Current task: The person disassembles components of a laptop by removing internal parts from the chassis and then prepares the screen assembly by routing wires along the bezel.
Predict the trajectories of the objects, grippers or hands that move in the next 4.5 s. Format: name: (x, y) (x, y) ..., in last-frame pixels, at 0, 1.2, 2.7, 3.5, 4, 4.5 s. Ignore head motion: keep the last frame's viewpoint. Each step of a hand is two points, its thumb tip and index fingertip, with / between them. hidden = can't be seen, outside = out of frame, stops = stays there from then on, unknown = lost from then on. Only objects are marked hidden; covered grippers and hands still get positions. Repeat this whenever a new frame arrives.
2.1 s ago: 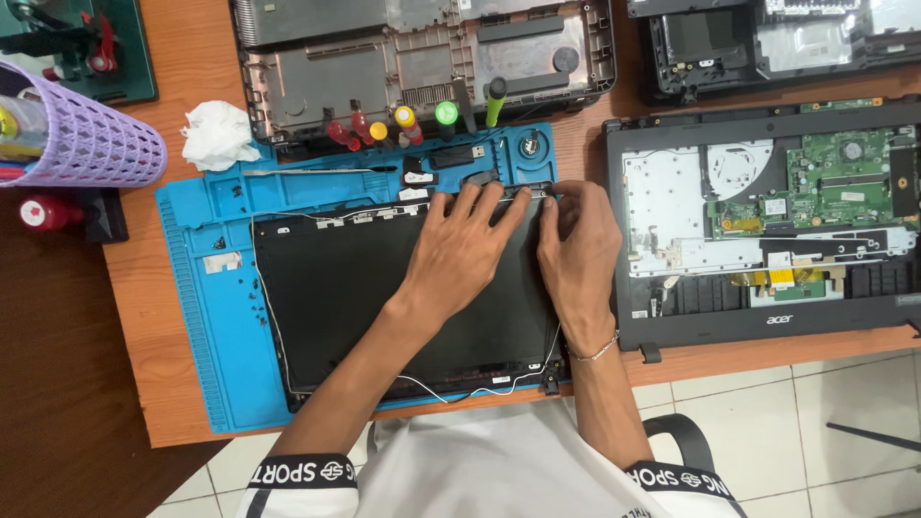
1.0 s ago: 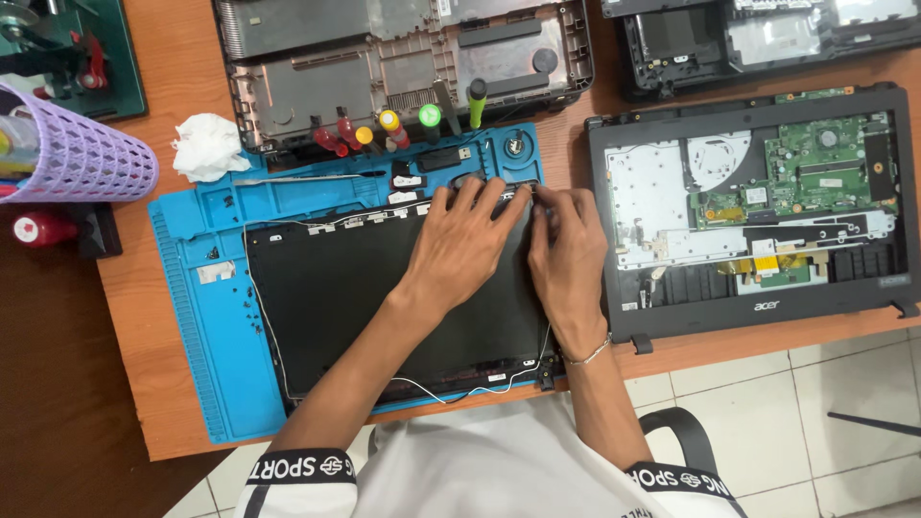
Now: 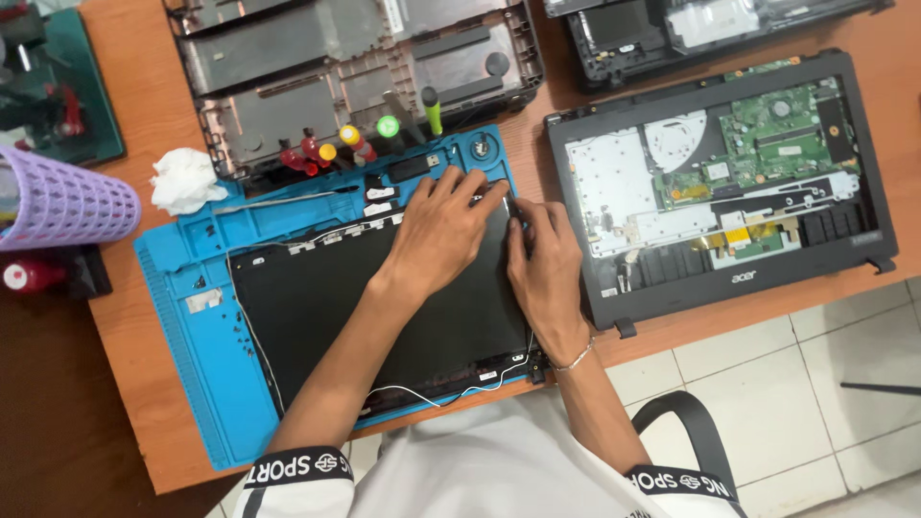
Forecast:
thin white antenna wire: (508, 209) (506, 200) (509, 213) (501, 220) (503, 231) (502, 234)
left hand: (477, 222)/(499, 184) (468, 205)/(499, 183) (495, 202)/(488, 194) (469, 205)/(483, 184) (472, 209)/(500, 190) (463, 207)/(499, 192)

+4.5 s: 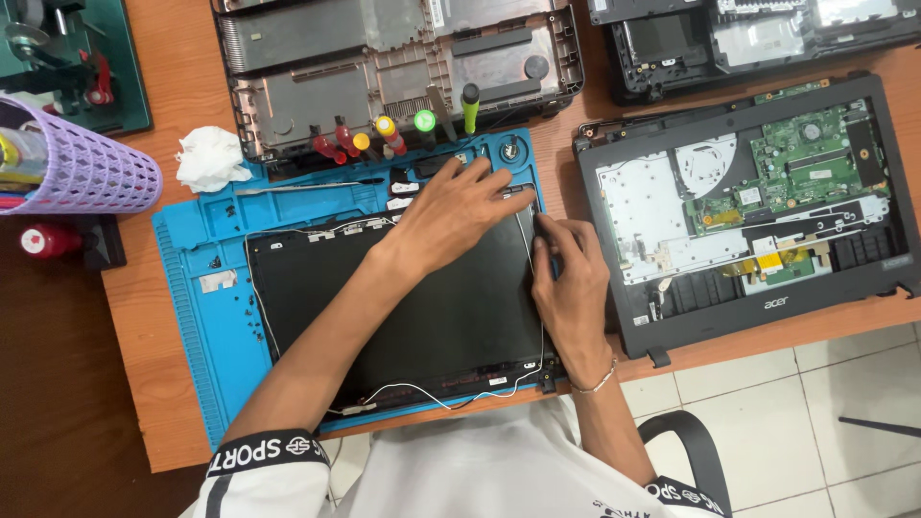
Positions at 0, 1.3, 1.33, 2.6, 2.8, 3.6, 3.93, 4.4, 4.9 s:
right hand: (541, 240)/(541, 216) (540, 238)/(539, 214) (540, 238)/(539, 215) (538, 242)/(533, 216) (539, 243)/(534, 216) (537, 240)/(536, 207) (535, 245)/(532, 206) stops

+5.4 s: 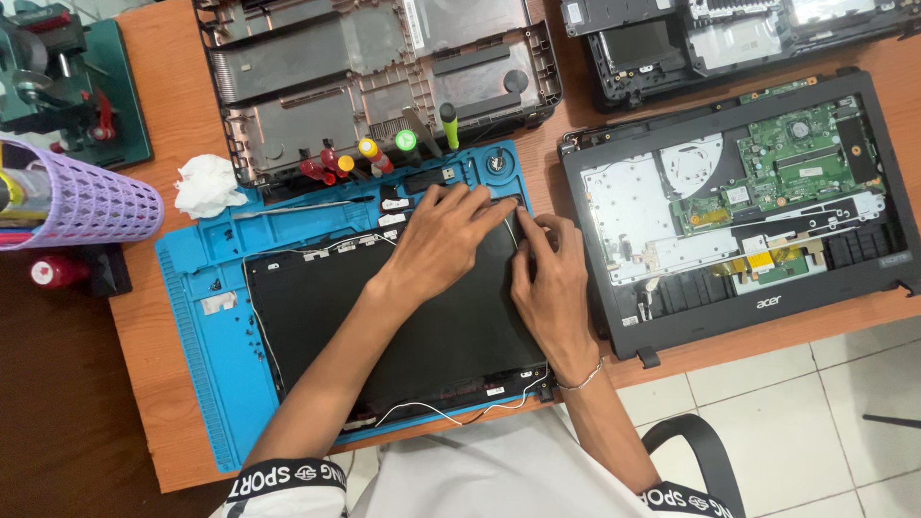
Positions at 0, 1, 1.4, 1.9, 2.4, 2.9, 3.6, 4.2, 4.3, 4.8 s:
thin white antenna wire: (514, 239) (513, 241) (514, 244) (513, 244) (517, 254) (511, 250) (514, 258) (523, 311) (516, 329) (502, 353)
left hand: (470, 230)/(509, 200) (473, 227)/(510, 196) (473, 232)/(515, 194) (476, 229)/(519, 197) (477, 230)/(515, 203) (458, 225)/(502, 199) (461, 245)/(479, 222) (437, 277)/(462, 264) (429, 279)/(451, 270) (407, 290)/(420, 291)
right hand: (523, 245)/(520, 209) (524, 248)/(524, 216) (524, 249)/(524, 217) (524, 250)/(524, 218) (531, 269)/(535, 246) (534, 263)/(536, 242) (532, 307)/(539, 282) (550, 382)/(561, 347) (553, 384)/(562, 352) (557, 368)/(566, 349)

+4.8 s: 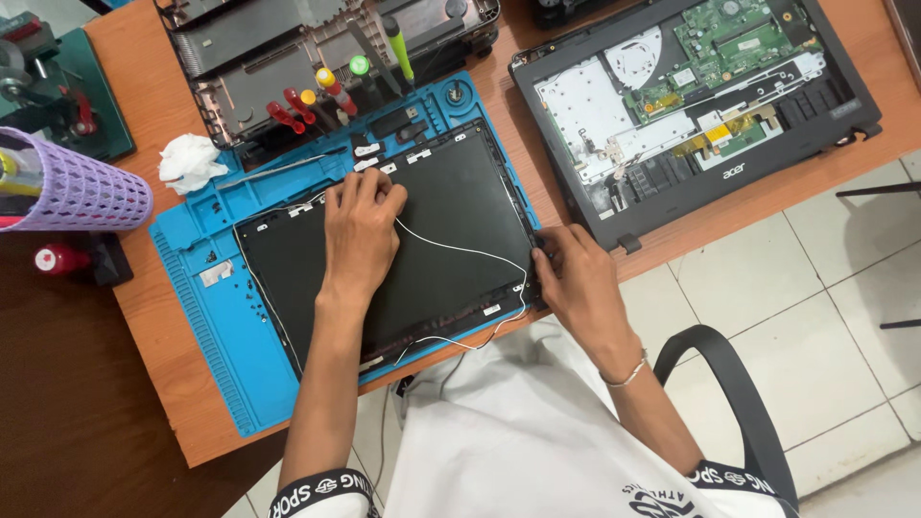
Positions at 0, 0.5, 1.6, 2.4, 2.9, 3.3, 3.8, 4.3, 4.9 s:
thin white antenna wire: (482, 255) (516, 231) (511, 174) (487, 150) (482, 137) (471, 157) (470, 162) (476, 161) (472, 152)
left hand: (383, 205)/(395, 204) (440, 232)/(458, 209) (534, 310)/(524, 313) (448, 157)/(475, 114) (454, 125)/(477, 104) (450, 130)/(456, 124) (435, 137)/(467, 117) stops
right hand: (533, 253)/(540, 236) (551, 307)/(558, 282) (542, 278)/(545, 235) (497, 196)/(495, 164) (494, 190)/(490, 156) (496, 183)/(492, 156) (491, 186)/(498, 148) (498, 171)/(500, 142) (483, 149)/(486, 152)

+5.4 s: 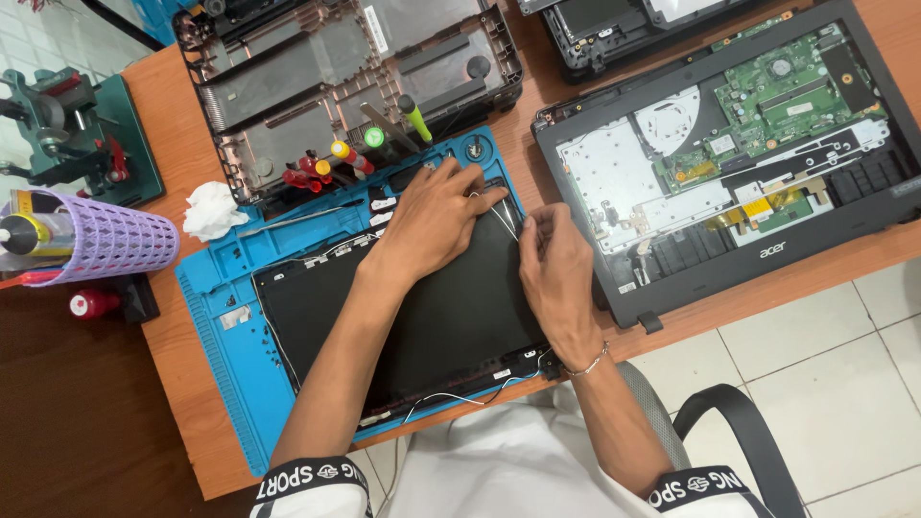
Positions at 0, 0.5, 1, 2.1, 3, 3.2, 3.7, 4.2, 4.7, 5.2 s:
thin white antenna wire: (508, 229) (511, 243) (509, 247) (518, 245) (516, 260) (519, 261) (522, 276) (543, 338) stops
left hand: (468, 212)/(503, 194) (470, 220)/(501, 191) (468, 225)/(501, 196) (474, 231)/(494, 217) (480, 243)/(505, 221) (482, 244)/(508, 222) (479, 257)/(510, 236) (494, 273)/(517, 253) (497, 284)/(525, 267) (496, 279)/(527, 270)
right hand: (528, 218)/(537, 222) (524, 237)/(526, 225) (518, 252)/(514, 220) (530, 245)/(528, 225) (527, 272)/(522, 243) (532, 271)/(529, 248) (538, 285)/(534, 262) (542, 307)/(537, 284) (549, 320)/(542, 291) (546, 321)/(542, 293)

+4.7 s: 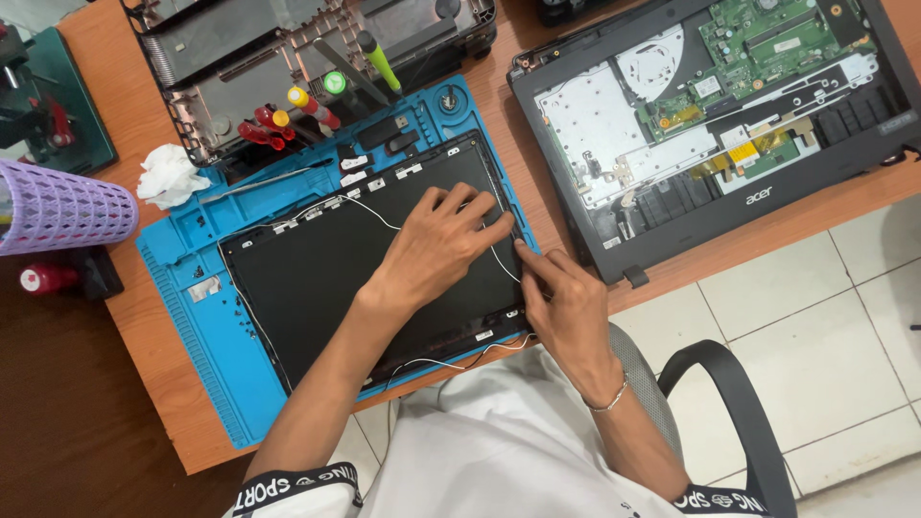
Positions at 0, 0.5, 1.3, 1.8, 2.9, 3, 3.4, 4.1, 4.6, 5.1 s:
left hand: (474, 237)/(502, 218) (474, 232)/(504, 220) (464, 245)/(503, 224) (469, 252)/(507, 229) (483, 263)/(513, 245) (486, 268)/(514, 250) (486, 278)/(521, 260) (501, 289)/(527, 275) (525, 306)/(534, 278) (522, 307)/(537, 284)
right hand: (529, 271)/(520, 241) (525, 271)/(521, 243) (534, 278)/(526, 248) (533, 277)/(526, 253) (539, 292)/(539, 274) (541, 294)/(541, 276) (542, 306)/(537, 283) (549, 311)/(554, 297) (558, 309)/(563, 299) (551, 321)/(557, 307)

